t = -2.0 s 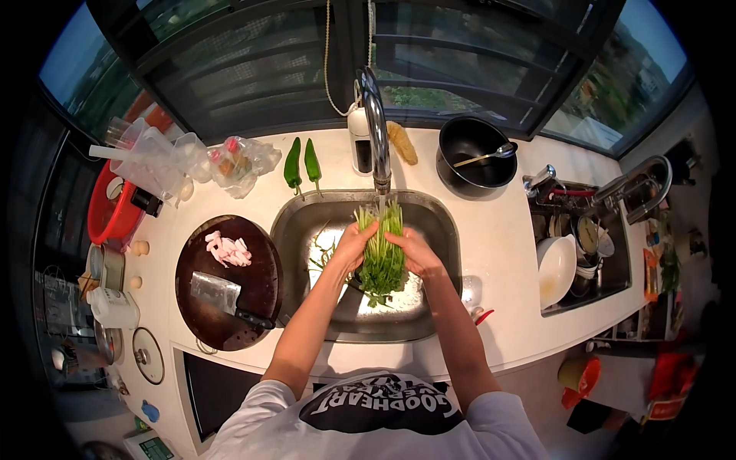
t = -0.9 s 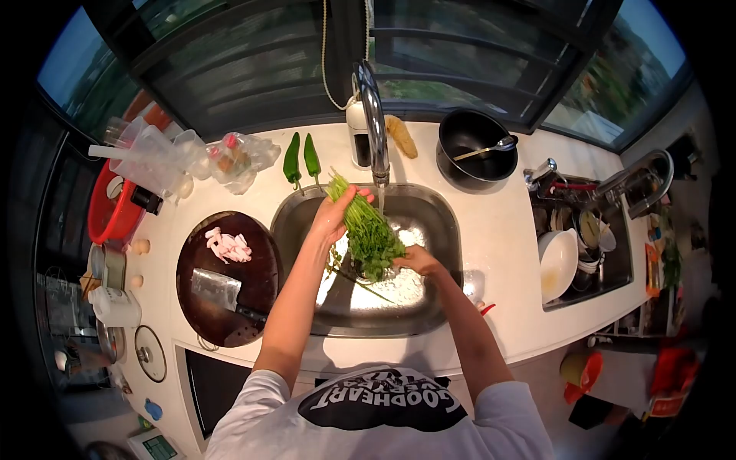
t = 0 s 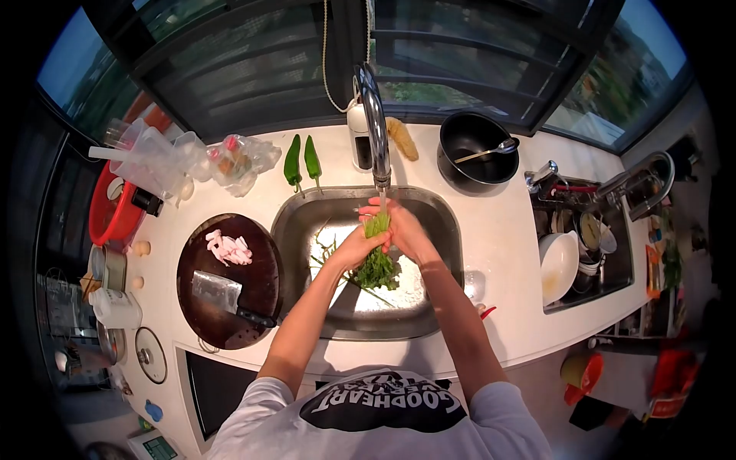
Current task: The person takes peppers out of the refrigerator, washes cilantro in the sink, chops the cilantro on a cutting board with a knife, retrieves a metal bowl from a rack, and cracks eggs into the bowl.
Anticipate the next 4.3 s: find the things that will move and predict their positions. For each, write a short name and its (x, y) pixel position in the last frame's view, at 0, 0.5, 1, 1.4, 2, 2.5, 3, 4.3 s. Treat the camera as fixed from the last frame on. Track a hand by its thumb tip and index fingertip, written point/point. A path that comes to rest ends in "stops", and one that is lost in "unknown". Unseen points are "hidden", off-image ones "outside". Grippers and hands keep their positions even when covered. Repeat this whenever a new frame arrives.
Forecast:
bunch of green cilantro: (376, 253) (379, 250) (382, 255) (388, 254) (383, 250) (386, 249) (374, 234) (340, 218)
left hand: (389, 237)/(390, 233) (387, 221)/(391, 219) (399, 219)/(396, 213) (390, 220)/(392, 224) (386, 218)/(387, 217) (381, 217)/(389, 216) (366, 193)/(373, 193) (329, 186)/(336, 186)
right hand: (386, 197)/(374, 205) (399, 196)/(383, 200) (384, 232)/(379, 223) (387, 234)/(385, 223) (382, 238)/(385, 220) (397, 229)/(387, 227) (373, 232)/(372, 234) (394, 263)/(397, 262)

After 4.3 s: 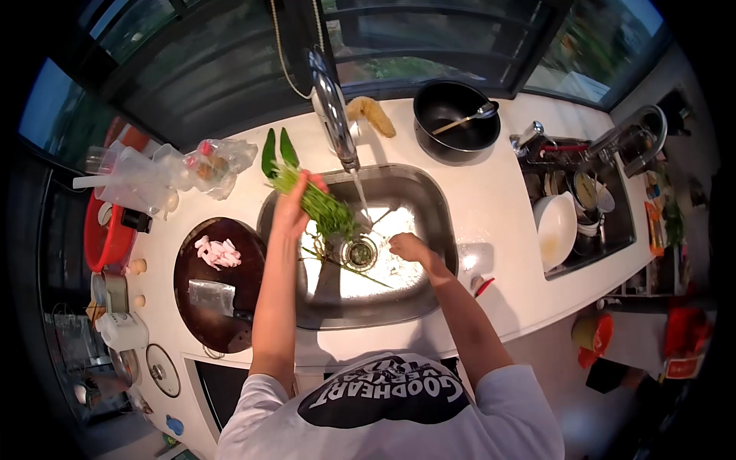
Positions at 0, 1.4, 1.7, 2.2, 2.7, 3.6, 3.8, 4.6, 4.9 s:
bunch of green cilantro: (319, 206) (299, 251) (283, 261) (339, 246) (194, 302) (199, 312) stops
cleaver with black handle: (219, 300) (219, 300) (219, 300) (219, 300) (219, 300) (269, 282) (258, 286) (217, 312) (213, 308)
left hand: (302, 175)/(311, 174) (304, 242)/(312, 237) (278, 240)/(281, 226) (350, 242)/(344, 231) (162, 273)/(177, 268) (242, 312)/(213, 288) (226, 322)/(201, 293) (222, 318)/(206, 308) (221, 320)/(210, 309)
right hand: (385, 244)/(389, 242) (353, 109)/(357, 124) (359, 109)/(357, 128) (386, 229)/(386, 221) (336, 269)/(335, 260) (303, 326)/(293, 301) (296, 332)/(289, 307) (244, 347)/(239, 328) (237, 341)/(238, 327)

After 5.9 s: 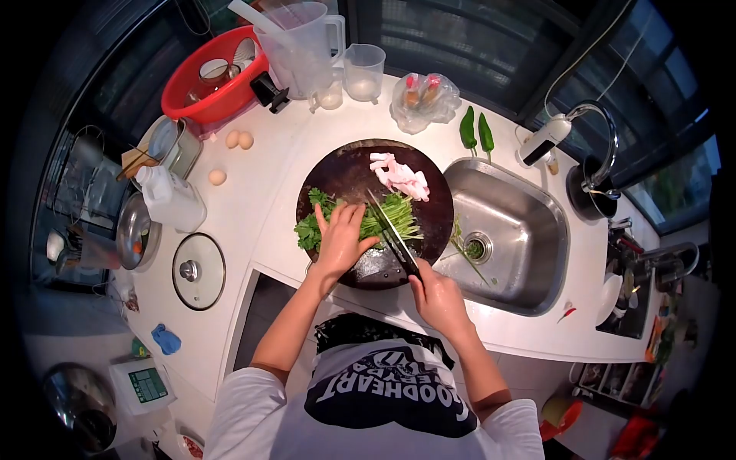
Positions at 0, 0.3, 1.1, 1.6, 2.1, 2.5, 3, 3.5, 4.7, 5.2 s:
bunch of green cilantro: (354, 221) (360, 220) (370, 217) (382, 212) (382, 215) (377, 217) (380, 217) (383, 218) (370, 203) (339, 176)
cleaver with black handle: (390, 228) (379, 229) (419, 229) (382, 228) (373, 219) (360, 230) (352, 236) (435, 210) (391, 250) (389, 215)
left hand: (374, 239)/(361, 206) (367, 234)/(366, 216) (389, 207)/(383, 193) (363, 227)/(360, 206) (356, 238)/(352, 212) (347, 249)/(335, 218) (339, 246)/(337, 237) (374, 225)/(359, 200) (390, 213)/(376, 187) (355, 186)/(340, 162)
right hand: (416, 279)/(417, 263) (402, 277)/(408, 264) (427, 281)/(429, 263) (402, 271)/(410, 260) (396, 266)/(402, 255) (389, 279)/(394, 267) (378, 271)/(384, 262) (447, 261)/(447, 252) (393, 272)/(394, 284) (403, 251)/(400, 257)

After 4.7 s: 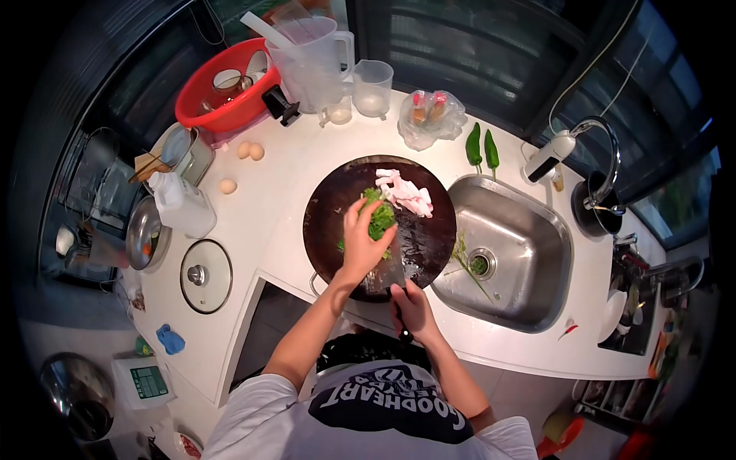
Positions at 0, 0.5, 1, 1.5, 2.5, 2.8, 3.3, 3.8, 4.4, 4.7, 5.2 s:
bunch of green cilantro: (374, 219) (345, 191) (336, 200) (336, 200) (336, 200) (336, 200) (336, 200) (336, 200) (336, 200) hidden hidden
cleaver with black handle: (392, 264) (393, 231) (410, 259) (404, 255) (405, 237) (405, 237) (405, 237) (405, 237) (405, 237) hidden hidden
left hand: (393, 228)/(379, 203) (361, 201)/(346, 177) (372, 237)/(369, 225) (348, 234)/(351, 227) (250, 227)/(251, 223) (237, 237)/(235, 231) (280, 224)/(279, 215) (518, 281)/(522, 277) (605, 376)/(607, 374) (619, 387)/(620, 386) (640, 397)/(640, 397)
right hand: (393, 286)/(394, 297) (403, 266)/(400, 271) (417, 296)/(413, 299) (418, 298)/(425, 282) (437, 251)/(431, 227) (430, 232)/(426, 210) (481, 255)/(479, 234) (566, 382)/(576, 371) (582, 439)/(590, 434) (592, 440)/(599, 436) (623, 428)/(628, 424)

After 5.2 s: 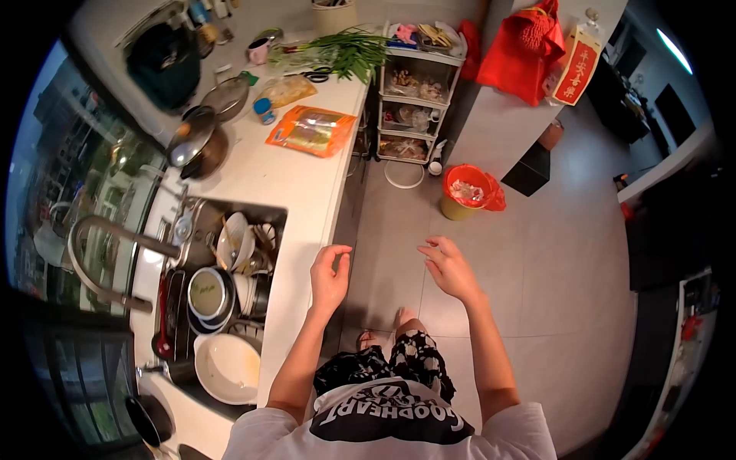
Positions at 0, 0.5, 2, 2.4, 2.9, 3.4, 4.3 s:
black pull-out dish rack drawer: (352, 207) (352, 207) (395, 220) (395, 217) (389, 214) (358, 213) hidden
small stainless steel bowl: hidden hidden (375, 183) (375, 186) (374, 186) (376, 175) (390, 115)
left hand: (345, 254)/(347, 249) (388, 153)/(389, 151) (378, 191)/(375, 203) (375, 195)/(374, 201) (373, 196)/(372, 195) (375, 187)/(376, 185) (380, 134)/(373, 131)
right hand: (431, 261)/(423, 249) (412, 151)/(405, 144) (400, 184)/(395, 185) (400, 192)/(400, 185) (393, 199)/(391, 183) (371, 184)/(362, 184) (356, 96)/(351, 101)

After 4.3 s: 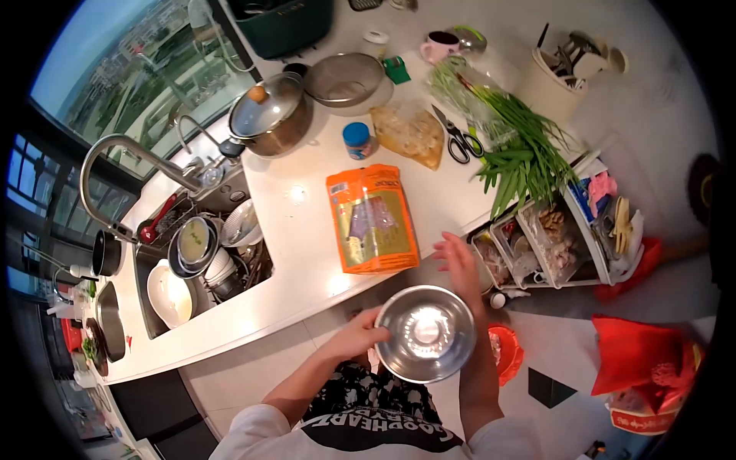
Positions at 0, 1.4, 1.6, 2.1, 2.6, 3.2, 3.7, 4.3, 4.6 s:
small stainless steel bowl: (424, 333) (165, 434) (161, 451) (124, 420) (99, 387) (98, 370) stops
brown egg: hidden hidden hidden (84, 348) (84, 348) (84, 348) (84, 348) (82, 359) (81, 370)
left hand: (390, 337)/(401, 314) (174, 451)/(172, 444) outside (129, 431)/(129, 428) (102, 396)/(101, 393) (92, 375)/(92, 377) (84, 352)/(86, 354) (79, 359)/(82, 357) (79, 370)/(80, 367)
right hand: (446, 245)/(443, 236) (152, 425)/(147, 421) (150, 441)/(148, 440) (114, 410)/(114, 410) (89, 375)/(87, 369) (85, 351)/(81, 342) (83, 345)/(81, 341) (83, 352)/(80, 348) (87, 355)/(84, 351)

